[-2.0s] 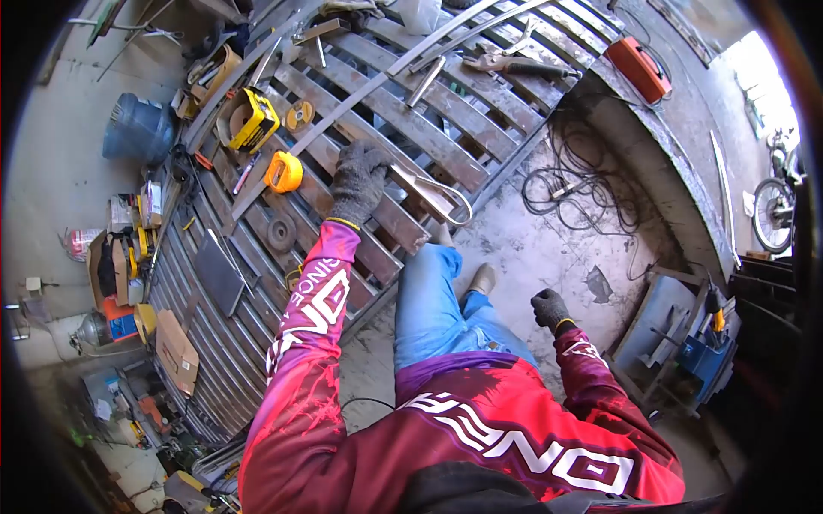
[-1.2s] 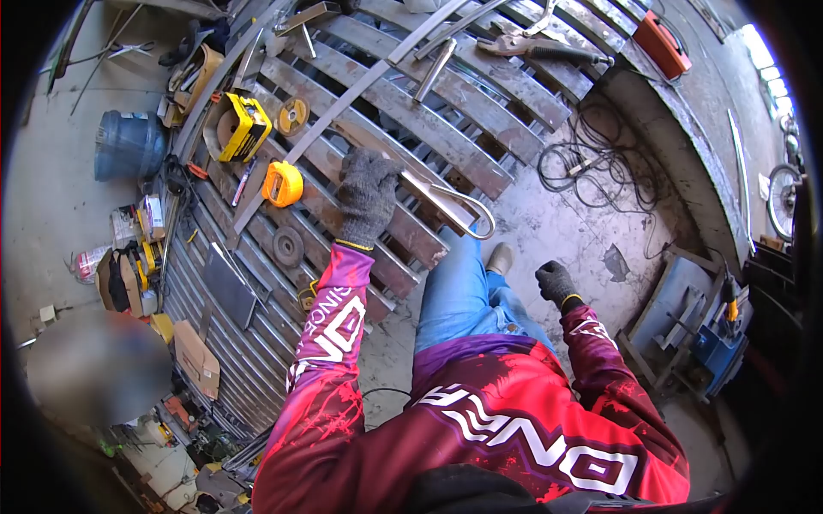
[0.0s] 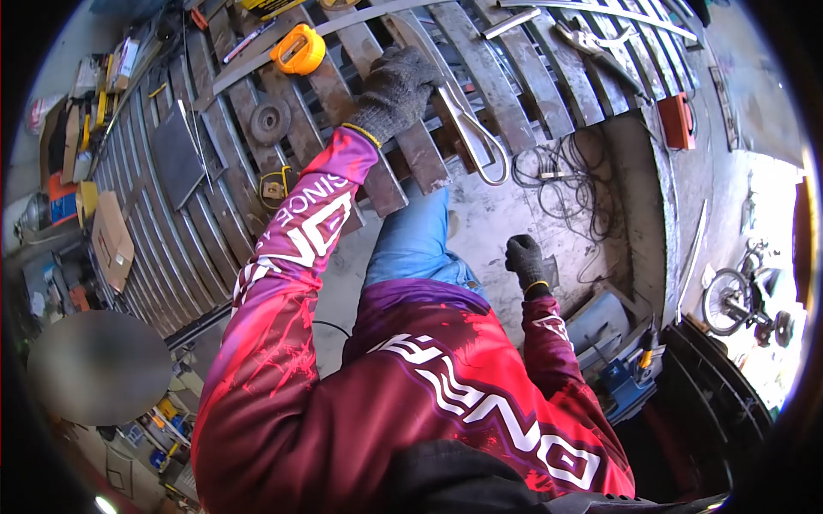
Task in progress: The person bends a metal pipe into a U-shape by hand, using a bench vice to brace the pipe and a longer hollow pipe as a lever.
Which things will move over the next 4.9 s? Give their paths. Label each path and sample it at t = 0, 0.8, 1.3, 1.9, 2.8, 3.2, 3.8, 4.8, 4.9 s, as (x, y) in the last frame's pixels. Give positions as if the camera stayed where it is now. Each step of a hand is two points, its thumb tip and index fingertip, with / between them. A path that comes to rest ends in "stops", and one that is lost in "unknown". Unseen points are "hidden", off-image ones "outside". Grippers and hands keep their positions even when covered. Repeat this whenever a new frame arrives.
right hand: (509, 240)/(508, 240) (479, 186)/(505, 150) (478, 187)/(503, 152) (475, 183)/(497, 150) (538, 91)/(554, 70) stops

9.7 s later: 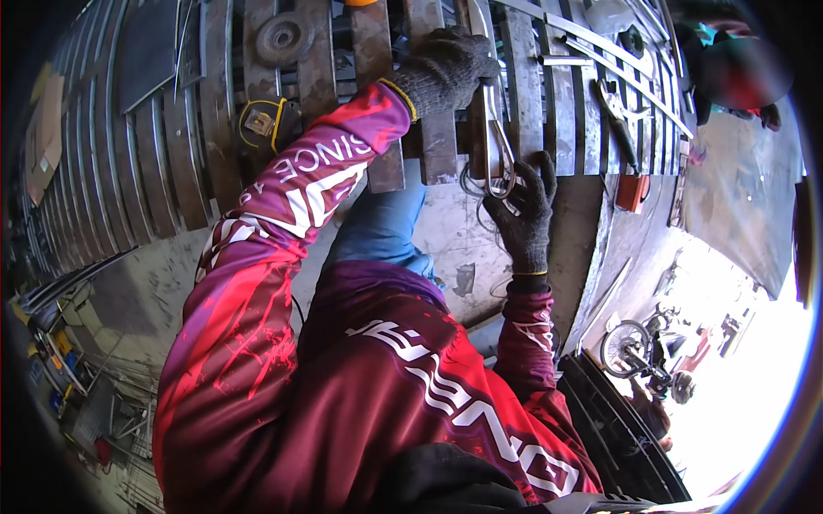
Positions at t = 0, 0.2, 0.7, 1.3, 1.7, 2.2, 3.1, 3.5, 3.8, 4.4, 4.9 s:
right hand: (485, 201)/(514, 165) (486, 199)/(517, 165) (487, 198)/(517, 164) (489, 198)/(519, 163) (492, 201)/(524, 164) (494, 204)/(530, 164) (487, 202)/(524, 165) (493, 202)/(531, 164) (492, 201)/(529, 164) (499, 183)/(523, 164) (502, 185)/(523, 165)

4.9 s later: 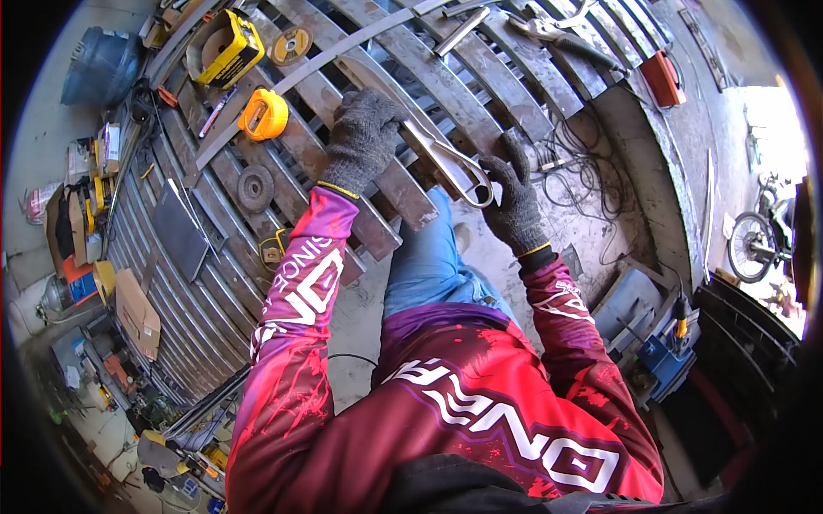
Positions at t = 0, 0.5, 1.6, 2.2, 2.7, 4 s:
U-bent shiny metal pipe: (455, 168) (452, 165) hidden hidden hidden (439, 155)
right hand: (482, 189)/(482, 160) (489, 192)/(482, 161) (523, 266)/(525, 260) (524, 275)/(525, 271) (521, 246)/(520, 243) (452, 189)/(468, 158)

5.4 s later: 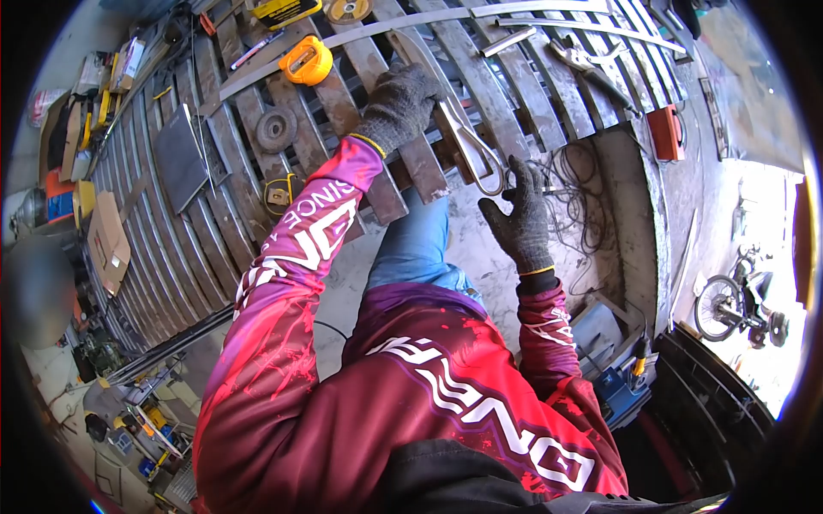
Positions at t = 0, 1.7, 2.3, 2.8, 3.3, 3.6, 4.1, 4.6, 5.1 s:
U-bent shiny metal pipe: (475, 154) (489, 205) (453, 211) (454, 216) (438, 193) (442, 201) stops
left hand: (430, 98)/(437, 92) (446, 144)/(456, 130) (419, 155)/(420, 128) (377, 159)/(373, 127) (376, 156)/(375, 126) stops
right hand: (486, 200)/(511, 160) (496, 240)/(488, 216) (456, 257)/(451, 234) (457, 248)/(465, 227) (439, 222)/(452, 219) (443, 227)/(454, 231) (443, 235)/(454, 238) (439, 227)/(454, 224) (441, 232)/(457, 235)

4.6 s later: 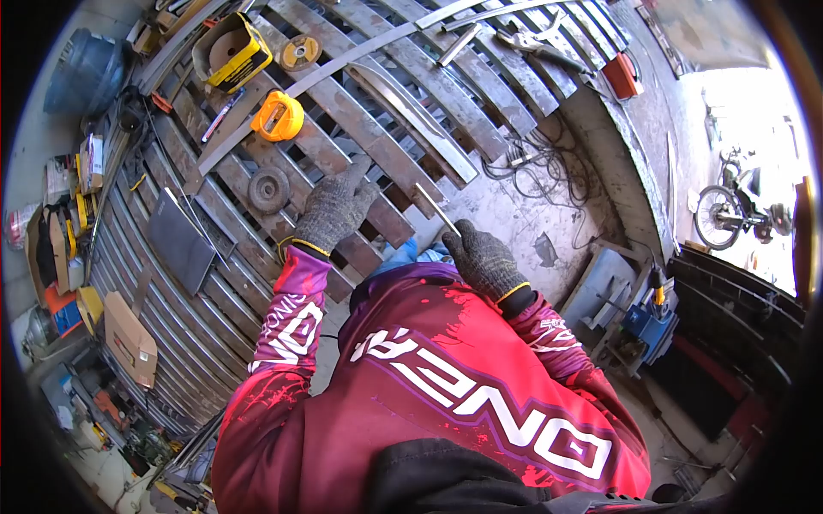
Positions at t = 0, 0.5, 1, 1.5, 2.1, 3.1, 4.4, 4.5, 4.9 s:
U-bent shiny metal pipe: (441, 213) (442, 215) (441, 211) (456, 215) (450, 210) (603, 327) (572, 331) (576, 325) (590, 307)
left hand: (372, 189)/(361, 163) (370, 187)/(362, 162) (371, 187)/(362, 161) (371, 187)/(364, 157) (370, 187)/(365, 157) (579, 331)/(568, 335) (576, 304)/(579, 296) (546, 239)/(553, 217) (454, 189)/(458, 158)
right hand: (447, 237)/(458, 229) (451, 240)/(464, 237) (448, 241)/(459, 234) (450, 255)/(438, 252) (450, 239)/(444, 242) (600, 346)/(615, 334) (576, 349)/(571, 346) (576, 343)/(573, 339) (591, 328)/(587, 325)

